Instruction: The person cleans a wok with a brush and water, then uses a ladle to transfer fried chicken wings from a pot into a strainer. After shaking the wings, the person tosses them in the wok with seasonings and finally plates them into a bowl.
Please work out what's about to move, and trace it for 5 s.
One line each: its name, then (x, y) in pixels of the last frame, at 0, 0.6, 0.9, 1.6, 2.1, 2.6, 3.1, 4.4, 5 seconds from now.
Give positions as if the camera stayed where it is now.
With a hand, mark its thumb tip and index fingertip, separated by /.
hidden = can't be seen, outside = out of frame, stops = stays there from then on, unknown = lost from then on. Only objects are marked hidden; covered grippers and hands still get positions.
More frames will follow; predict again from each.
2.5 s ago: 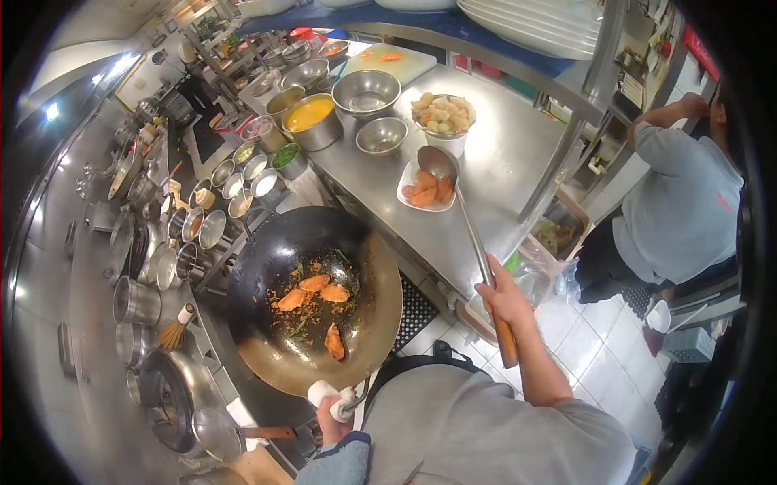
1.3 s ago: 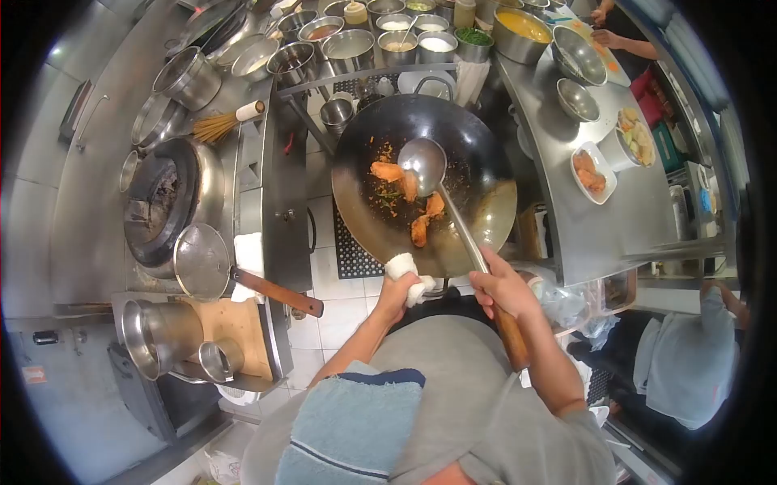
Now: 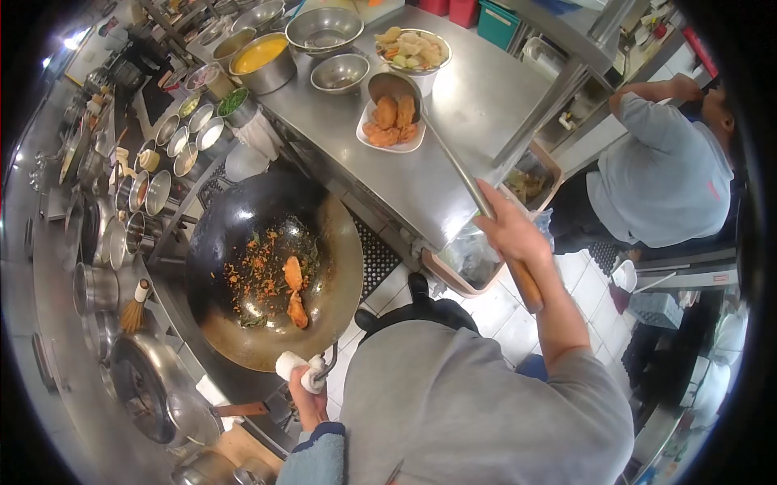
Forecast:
large black wok: (274, 269) (272, 274) (257, 260) (252, 283) (258, 280) (270, 252) (274, 250) (242, 188) (255, 138)
steel ladle with wooden handle: (456, 170) (452, 157) (398, 204) (344, 296) (344, 297) (467, 203) (462, 198) (303, 198) (279, 142)
folded white cloth: (300, 370) (298, 374) (302, 361) (304, 331) (309, 341) (295, 362) (289, 357) (281, 297) (295, 248)
fried chicken wing: (293, 274) (290, 277) (277, 260) (271, 281) (267, 298) hidden hidden hidden hidden
fried chicken wing: (297, 310) (295, 314) (285, 299) (268, 307) (274, 311) hidden hidden hidden hidden
left hand: (303, 367)/(304, 365) (300, 372)/(301, 367) (303, 360)/(308, 359) (307, 325)/(305, 320) (310, 337)/(309, 335) (299, 361)/(298, 356) (292, 357)/(291, 350) (285, 296)/(289, 286) (300, 245)/(306, 237)
right hand: (478, 223)/(480, 186) (476, 224)/(477, 178) (452, 280)/(442, 237) (389, 312)/(373, 292) (383, 299)/(366, 297) (474, 240)/(471, 203) (466, 238)/(470, 197) (386, 247)/(357, 217) (363, 183)/(341, 153)

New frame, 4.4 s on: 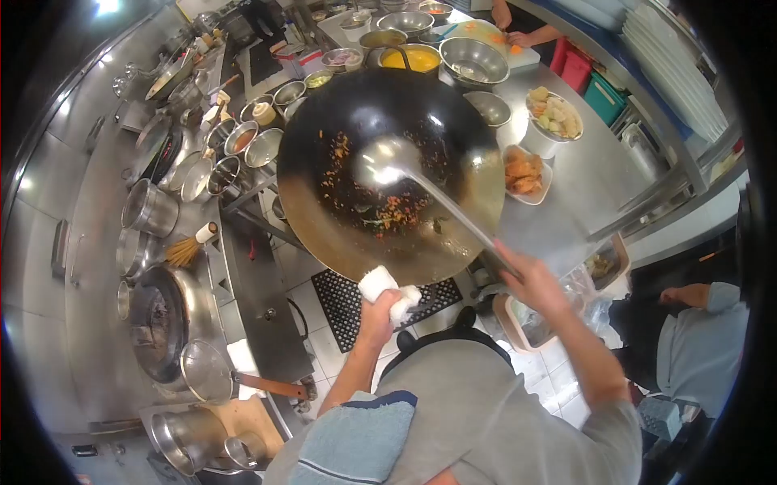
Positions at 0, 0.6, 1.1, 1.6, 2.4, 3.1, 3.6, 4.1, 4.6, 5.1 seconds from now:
large black wok: (390, 177) (413, 136) (415, 111) (427, 109) stops
steel ladle with wooden handle: (452, 210) (444, 151) (465, 155) (489, 159) (574, 208) (532, 172) (570, 200) (540, 145) (528, 127) (586, 205)
folded white cloth: (388, 292) (420, 251) (412, 217) (423, 213) (431, 214) (430, 219) (432, 211) stops
left hand: (395, 293)/(399, 284) (427, 250)/(432, 246) (422, 218)/(419, 211) (433, 213)/(428, 205) (438, 210)/(438, 206) (437, 218)/(433, 208) (437, 209)/(439, 206) (439, 204)/(434, 195) (439, 210)/(441, 206) (438, 204)/(437, 199)
right hand: (508, 278)/(497, 244) (504, 217)/(496, 184) (520, 217)/(514, 188) (533, 218)/(528, 188) (619, 264)/(610, 241) (563, 225)/(559, 199) (611, 256)/(603, 233) (571, 214)/(570, 184) (561, 197)/(559, 169) (627, 262)/(619, 240)

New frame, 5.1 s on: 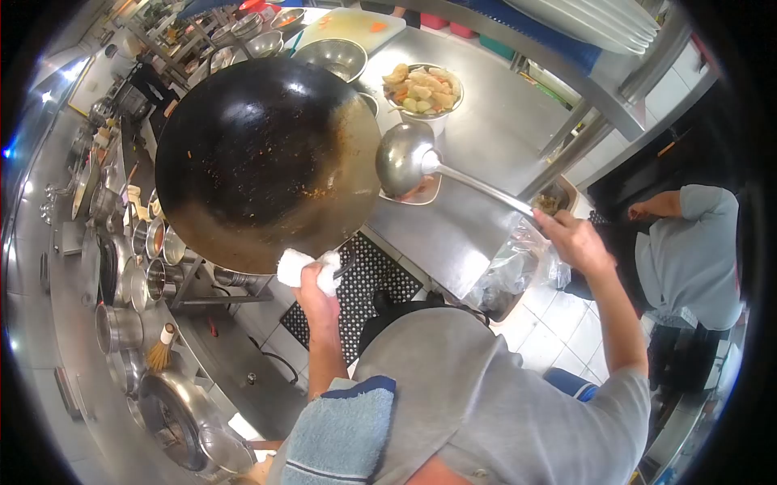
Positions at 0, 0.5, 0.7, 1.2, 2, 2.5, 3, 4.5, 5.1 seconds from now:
large black wok: (268, 166) (267, 165) (266, 172) (264, 164) (178, 387) (171, 413) (174, 423) (162, 424) (167, 424)
steel ladle with wooden handle: (483, 187) (391, 211) (459, 172) (496, 201) (183, 349) (81, 391) (112, 401) (100, 373) (108, 362)
folded white cloth: (307, 270) (304, 273) (305, 278) (294, 271) (206, 414) (176, 422) (169, 421) (153, 412) (153, 407)
left hand: (313, 264)/(312, 256) (311, 267)/(308, 259) (309, 272)/(303, 262) (297, 268)/(298, 261) (204, 413)/(205, 413) (172, 420)/(170, 417) (166, 423)/(166, 421) (155, 405)/(148, 421) (156, 403)/(150, 416)
right hand: (555, 232)/(535, 214) (471, 248)/(449, 224) (528, 219)/(504, 198) (557, 252)/(542, 230) (227, 341)/(204, 332) (100, 391)/(90, 382) (120, 397)/(118, 395) (93, 352)/(101, 365) (121, 357)/(116, 355)

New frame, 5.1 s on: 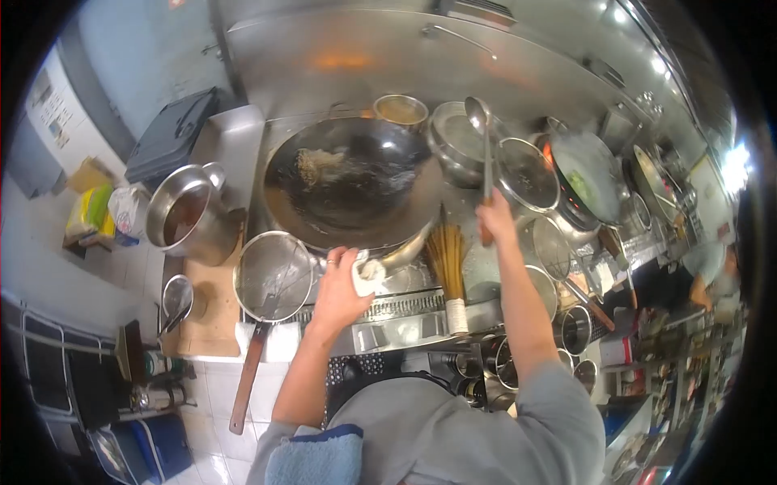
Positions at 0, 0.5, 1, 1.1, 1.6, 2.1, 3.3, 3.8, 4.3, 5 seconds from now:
steel ladle with wooden handle: (488, 167) (496, 149) (458, 238) (439, 243) (314, 248) (330, 250) (286, 267) (281, 230) (282, 235) (269, 215)
folded white cloth: (367, 273) (364, 275) (324, 289) (331, 287) (274, 256) (294, 265) (274, 266) (271, 294) (269, 311) (279, 302)
bamboo wok brush: (449, 274) (449, 274) (449, 274) (449, 274) (449, 270) (486, 234) (366, 180) (404, 103) (402, 168) (384, 141)
left hand: (370, 287)/(357, 251) (372, 287)/(357, 248) (315, 275)/(341, 273) (327, 276)/(352, 272) (274, 257)/(303, 247) (284, 255)/(311, 253) (273, 255)/(282, 252) (234, 292)/(246, 278) (259, 314)/(265, 290) (279, 309)/(273, 282)
right hand: (480, 210)/(488, 190) (521, 161)/(511, 160) (480, 305)/(475, 278) (457, 315)/(454, 288) (445, 305)/(461, 293) (493, 300)/(497, 268) (398, 205)/(385, 190) (424, 157)/(427, 119) (454, 204)/(441, 164) (447, 198)/(449, 151)

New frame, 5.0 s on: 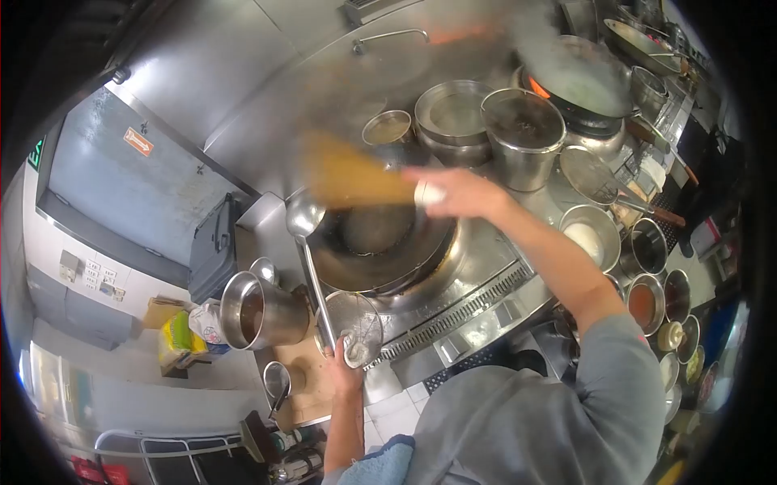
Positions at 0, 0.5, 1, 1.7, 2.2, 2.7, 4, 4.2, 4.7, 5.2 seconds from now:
large black wok: (378, 218) (378, 218) (378, 218) (378, 218) (378, 218) (378, 218) (379, 223) (379, 223) (348, 231) (338, 229)
steel ladle with wooden handle: (316, 286) (331, 290) (324, 291) (329, 302) (315, 316) (236, 327) (240, 342) stops
folded white cloth: (356, 352) (358, 361) (353, 365) (350, 371) (331, 381) (252, 359) (395, 293) (398, 285) (345, 307) (357, 321)
bamboo wok brush: (368, 179) (402, 189) (391, 145) (410, 163) (393, 167) (377, 254) (428, 178) (360, 201) (404, 245) (505, 259)
left hand: (359, 357)/(344, 338) (366, 365)/(351, 344) (357, 367)/(343, 348) (351, 370)/(337, 354) (328, 388)/(319, 368) (262, 361)/(249, 354) (383, 280)/(400, 277) (398, 272)/(400, 270) (354, 299)/(358, 297) (367, 315)/(362, 306)
right hand: (438, 204)/(416, 162) (465, 205)/(430, 171) (459, 180)/(430, 141) (465, 185)/(437, 152) (450, 180)/(417, 153) (411, 253)/(388, 234) (458, 172)/(431, 167) (394, 217)/(382, 203) (440, 284)/(436, 247) (516, 317)/(523, 282)

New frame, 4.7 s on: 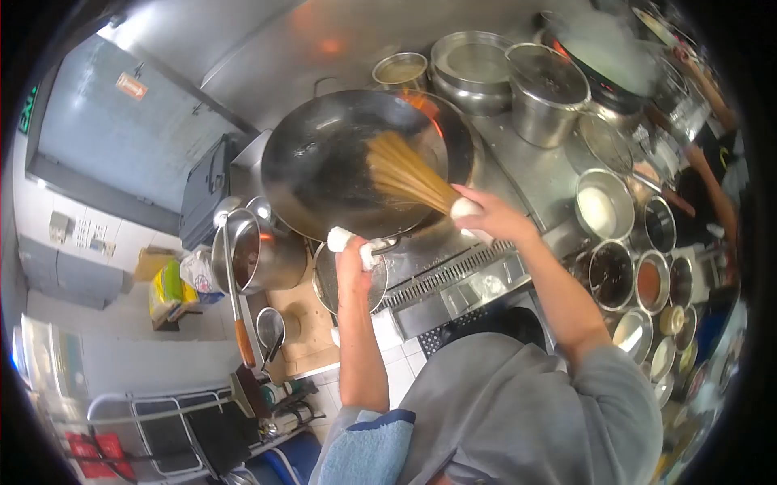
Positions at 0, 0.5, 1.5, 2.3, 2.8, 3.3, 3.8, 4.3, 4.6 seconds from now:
large black wok: (354, 167) (344, 165) (353, 155) (373, 138) (367, 144) (386, 159) stops
steel ladle with wooden handle: (232, 285) (232, 285) (232, 285) (232, 285) (232, 285) (232, 285) (232, 285) (250, 277) (273, 276)
folded white cloth: (351, 246) (364, 261) (385, 279) (383, 261) (377, 257) (391, 231) hidden hidden hidden
bamboo wok brush: (419, 182) (523, 209) (408, 108) (464, 202) (516, 202) (514, 200) (514, 210) stops
left hand: (361, 237)/(366, 236) (375, 254)/(370, 245) (398, 271)/(382, 266) (395, 259)/(368, 250) (388, 252)/(372, 243) (392, 218)/(398, 217) (432, 317)/(429, 302) (421, 324)/(416, 307) (422, 319)/(414, 305)
right hand: (460, 224)/(456, 186) (536, 269)/(543, 233) (502, 168)/(463, 135) (523, 216)/(484, 188) (566, 238)/(540, 200) (525, 243)/(522, 215) (246, 331)/(259, 330) (257, 322)/(252, 302) (269, 320)/(263, 297)

